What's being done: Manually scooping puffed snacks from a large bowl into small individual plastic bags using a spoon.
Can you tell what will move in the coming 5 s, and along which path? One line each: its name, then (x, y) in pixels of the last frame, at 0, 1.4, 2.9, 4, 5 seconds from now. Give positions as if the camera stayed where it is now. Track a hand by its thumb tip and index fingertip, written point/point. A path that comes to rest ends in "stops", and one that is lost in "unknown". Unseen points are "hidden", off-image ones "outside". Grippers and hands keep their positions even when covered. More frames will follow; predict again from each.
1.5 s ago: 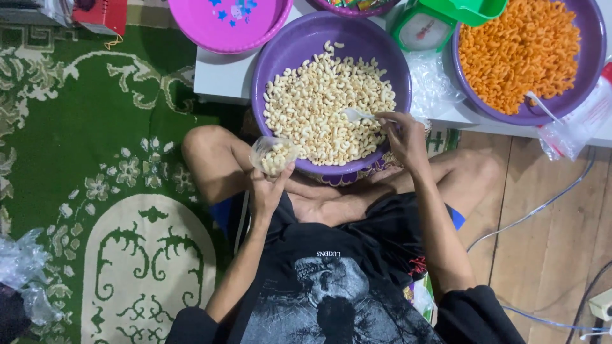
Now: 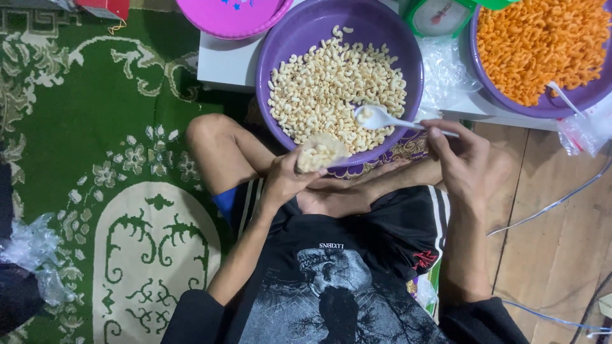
white plastic spoon: (392, 120) (360, 172) (348, 100) (359, 100) (383, 124)
small clear plastic bag of puffed snacks: (319, 154) (330, 167) (259, 142) (263, 146) (309, 154)
left hand: (321, 174)/(309, 147) (333, 192)/(325, 159) (284, 150)/(265, 140) (285, 155)/(265, 143) (313, 172)/(300, 144)
right hand: (429, 131)/(427, 122) (394, 183)/(381, 180) (362, 113)/(355, 108) (376, 106)/(368, 102) (418, 136)/(417, 125)

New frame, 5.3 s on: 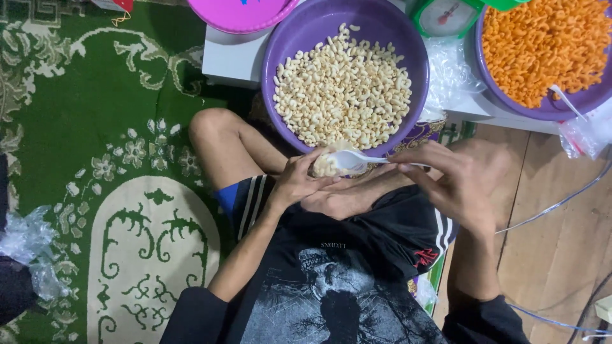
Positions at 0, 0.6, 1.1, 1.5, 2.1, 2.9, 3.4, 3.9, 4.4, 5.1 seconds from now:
white plastic spoon: (369, 160) (353, 168) (390, 106) (372, 104) (402, 113) (371, 164) (367, 169) (397, 109) (348, 105) (321, 110)
small clear plastic bag of puffed snacks: (333, 163) (339, 163) (276, 135) (271, 140) (324, 151) (340, 162) (339, 162) (276, 130) (254, 138) (268, 143)
left hand: (337, 184)/(332, 152) (341, 187)/(335, 153) (301, 148)/(282, 132) (291, 150)/(272, 139) (326, 173)/(314, 141) (340, 183)/(330, 146) (341, 185)/(334, 151) (303, 141)/(281, 127) (277, 143)/(256, 134) (282, 154)/(264, 143)
right hand: (401, 167)/(390, 160) (385, 175)/(375, 174) (413, 117)/(405, 111) (390, 114)/(380, 109) (429, 129)/(426, 119) (406, 191)/(398, 175) (398, 183)/(386, 181) (417, 123)/(411, 116) (361, 120)/(353, 113) (344, 126)/(330, 121)

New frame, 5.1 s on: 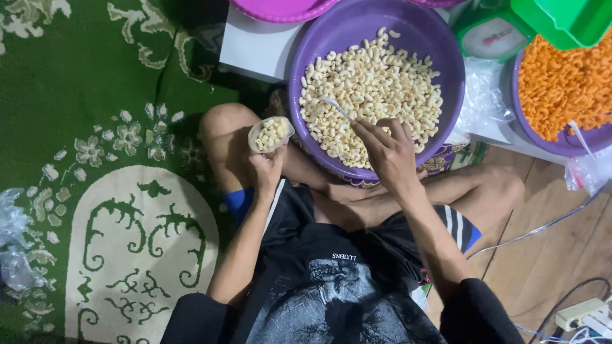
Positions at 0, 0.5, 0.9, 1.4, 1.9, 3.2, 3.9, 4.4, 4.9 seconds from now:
white plastic spoon: (341, 111) (351, 104) (356, 105) (383, 113) (390, 175) (393, 210) (397, 206) (432, 159) (389, 143)
small clear plastic bag of puffed snacks: (271, 135) (277, 135) (276, 135) (291, 140) (340, 172) (353, 182) (353, 181) (282, 137) (296, 145)
left hand: (285, 148)/(266, 134) (289, 147)/(266, 134) (289, 146)/(265, 132) (298, 155)/(274, 134) (345, 195)/(336, 162) (355, 206)/(349, 163) (353, 204)/(348, 161) (305, 156)/(279, 138) (316, 163)/(292, 146)
right hand: (363, 131)/(350, 124) (374, 118)/(366, 116) (382, 112)/(377, 106) (414, 126)/(412, 118) (437, 199)/(432, 188) (444, 245)/(425, 221) (443, 241)/(430, 222) (450, 180)/(452, 171) (400, 149)/(398, 145)

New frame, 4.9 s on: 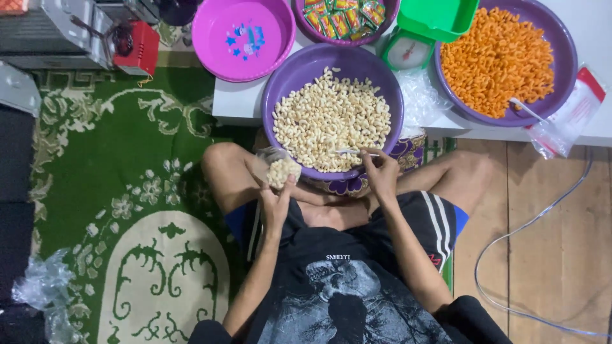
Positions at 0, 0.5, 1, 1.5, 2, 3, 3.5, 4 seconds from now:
white plastic spoon: (354, 152) (368, 147) (349, 144) (319, 149) (356, 151) (374, 150) (347, 139) (365, 155)
small clear plastic bag of puffed snacks: (278, 169) (266, 178) (262, 173) (263, 170) (264, 171) (240, 159) stops
left hand: (296, 180)/(277, 173) (280, 179)/(268, 176) (277, 173)/(264, 171) (277, 172)/(261, 170) (279, 173)/(265, 171) (258, 160)/(240, 158) stops
right hand: (364, 154)/(361, 152) (389, 147)/(385, 152) (364, 146)/(363, 148) (329, 154)/(328, 153) (375, 150)/(374, 150) (390, 153)/(389, 150) (359, 151)/(354, 144) (377, 150)/(377, 154)

